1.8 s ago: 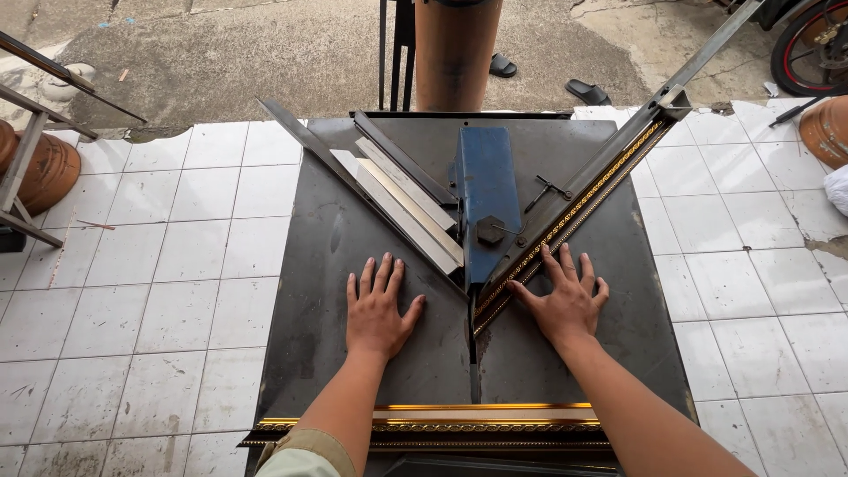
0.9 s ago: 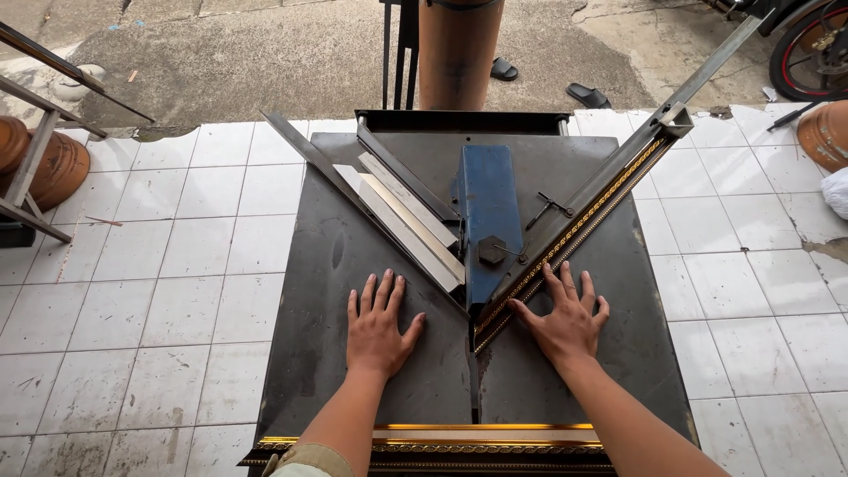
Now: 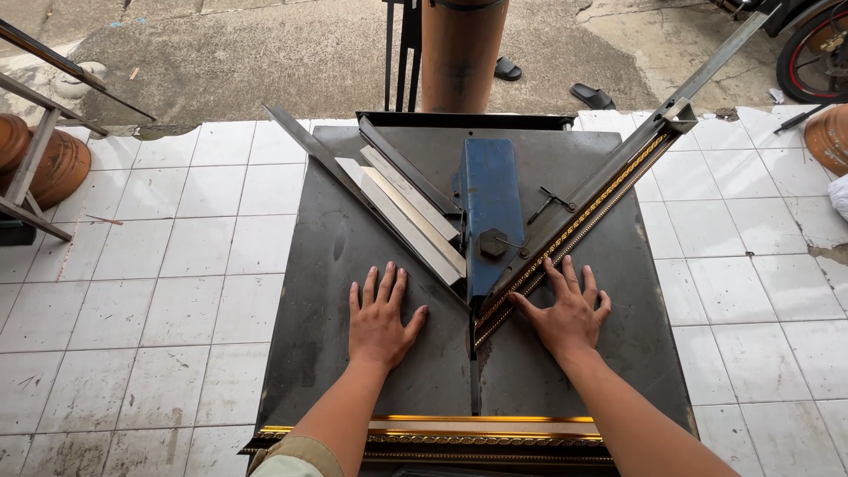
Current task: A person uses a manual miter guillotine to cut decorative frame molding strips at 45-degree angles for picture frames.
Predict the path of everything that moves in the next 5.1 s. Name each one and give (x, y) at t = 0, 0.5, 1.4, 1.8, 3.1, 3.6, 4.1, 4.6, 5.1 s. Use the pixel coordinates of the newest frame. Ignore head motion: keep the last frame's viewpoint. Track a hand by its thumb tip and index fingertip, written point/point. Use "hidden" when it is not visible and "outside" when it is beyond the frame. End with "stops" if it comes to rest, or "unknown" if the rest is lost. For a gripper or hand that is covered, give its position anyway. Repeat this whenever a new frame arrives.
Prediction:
black and gold frame molding strip: (575, 229) (571, 212) (575, 232) (570, 196) (569, 192) (577, 244) (584, 277) (615, 383) (630, 450)
left hand: (425, 308)/(404, 272) (427, 284)/(405, 248) (424, 305)/(404, 269) (427, 268)/(406, 234) (427, 257)/(408, 225) (421, 311)/(403, 277) (423, 389)/(417, 369) (477, 424)/(454, 437) (534, 447)/(493, 475)

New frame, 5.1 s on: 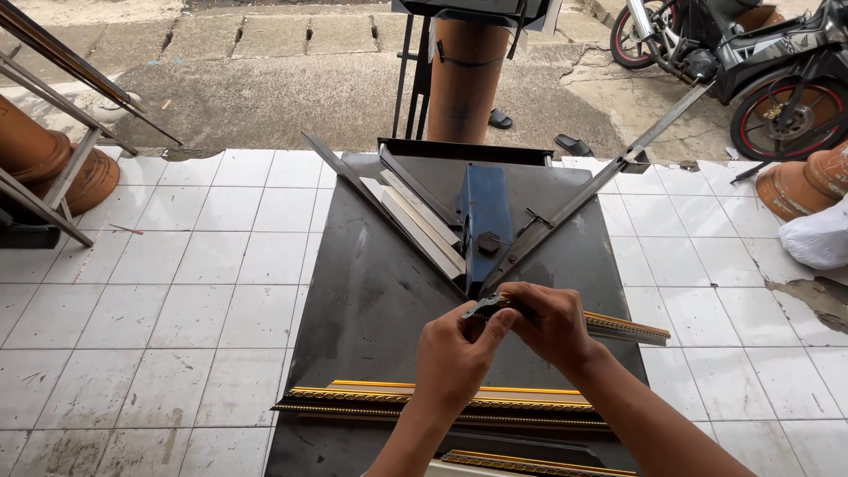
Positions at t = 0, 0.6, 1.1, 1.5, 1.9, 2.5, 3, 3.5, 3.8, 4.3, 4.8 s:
black and gold frame molding strip: (576, 322) (671, 333) (677, 312) (643, 284) (609, 255) (566, 244) (558, 241) stops
left hand: (514, 315)/(487, 344) (499, 311)/(492, 298) (502, 327)/(481, 313) (500, 313)/(502, 287) (475, 319)/(476, 306) (419, 294)/(409, 274) stops
right hand: (497, 310)/(498, 295) (503, 300)/(504, 283) (502, 310)/(508, 286) (496, 312)/(500, 281) (538, 291)/(540, 295) (513, 289)/(551, 266) (507, 290)/(533, 263) stops

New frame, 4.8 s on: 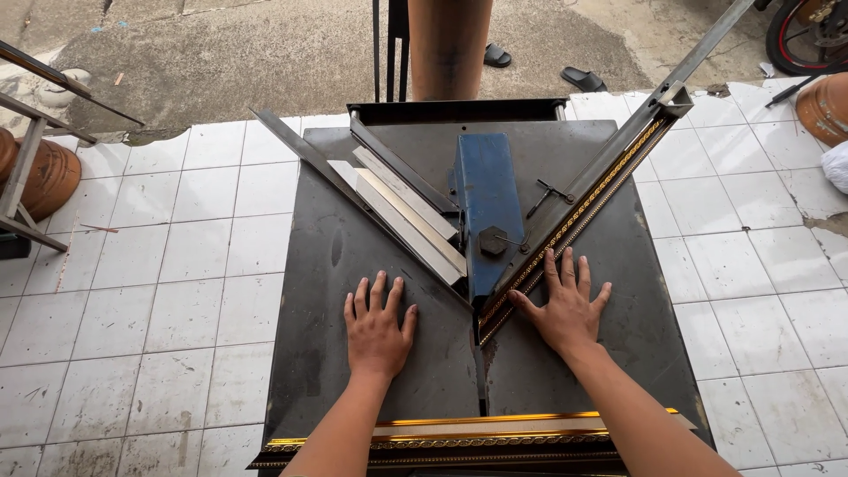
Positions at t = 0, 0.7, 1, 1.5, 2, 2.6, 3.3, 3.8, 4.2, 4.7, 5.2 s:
black and gold frame molding strip: (576, 227) (573, 206) (576, 227) (577, 228) (576, 224) (569, 194) (576, 229) stops
left hand: (414, 305)/(400, 280) (418, 281)/(402, 257) (415, 303)/(401, 277) (415, 306)/(402, 281) unknown
right hand: (513, 290)/(548, 249) (508, 265)/(543, 226) (511, 288)/(547, 248) (511, 291)/(546, 249) (510, 287)/(544, 246) (506, 254)/(541, 216) (511, 292)/(547, 250) stops

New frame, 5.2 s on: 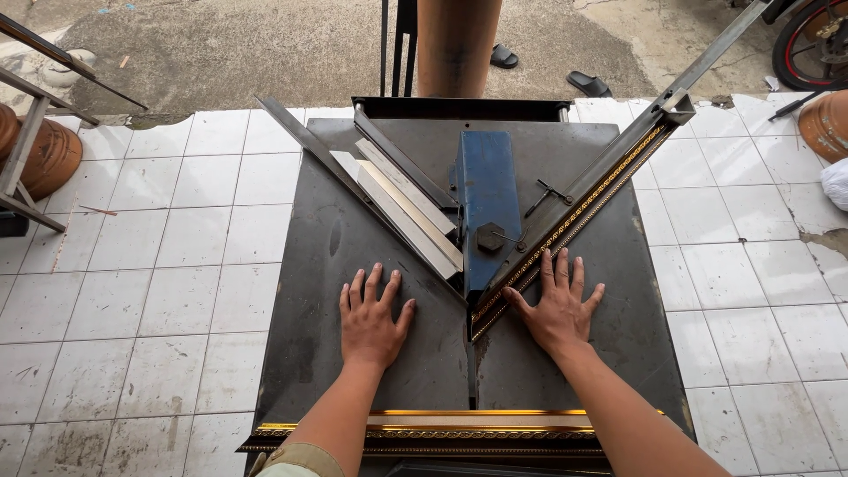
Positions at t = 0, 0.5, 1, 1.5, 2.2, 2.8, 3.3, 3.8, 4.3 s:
black and gold frame molding strip: (574, 229) (574, 229) (576, 228) (573, 228) (572, 228) (567, 186) (572, 220) (569, 188) (570, 224)

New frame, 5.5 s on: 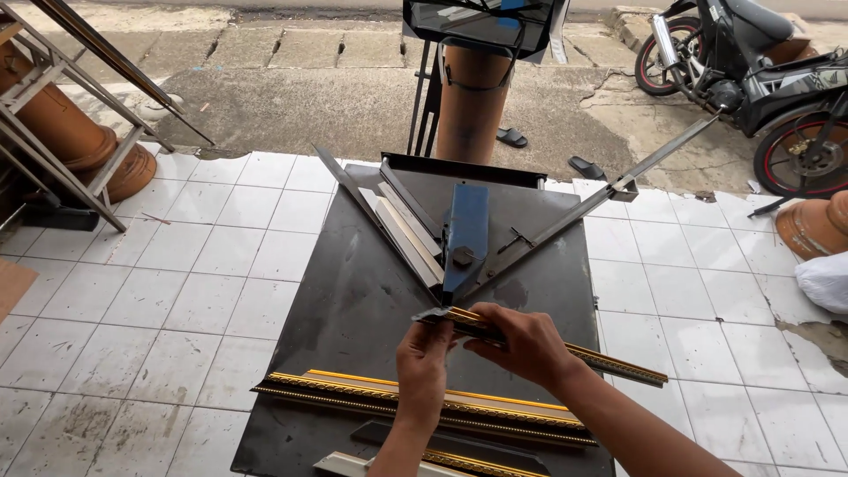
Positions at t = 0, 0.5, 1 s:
black and gold frame molding strip: (556, 350) (452, 394) (426, 379)
left hand: (441, 319)/(448, 312) (353, 371)/(356, 395) (388, 398)/(392, 361)
right hand: (475, 340)/(477, 315) (511, 408)/(507, 379) (480, 406)/(477, 377)

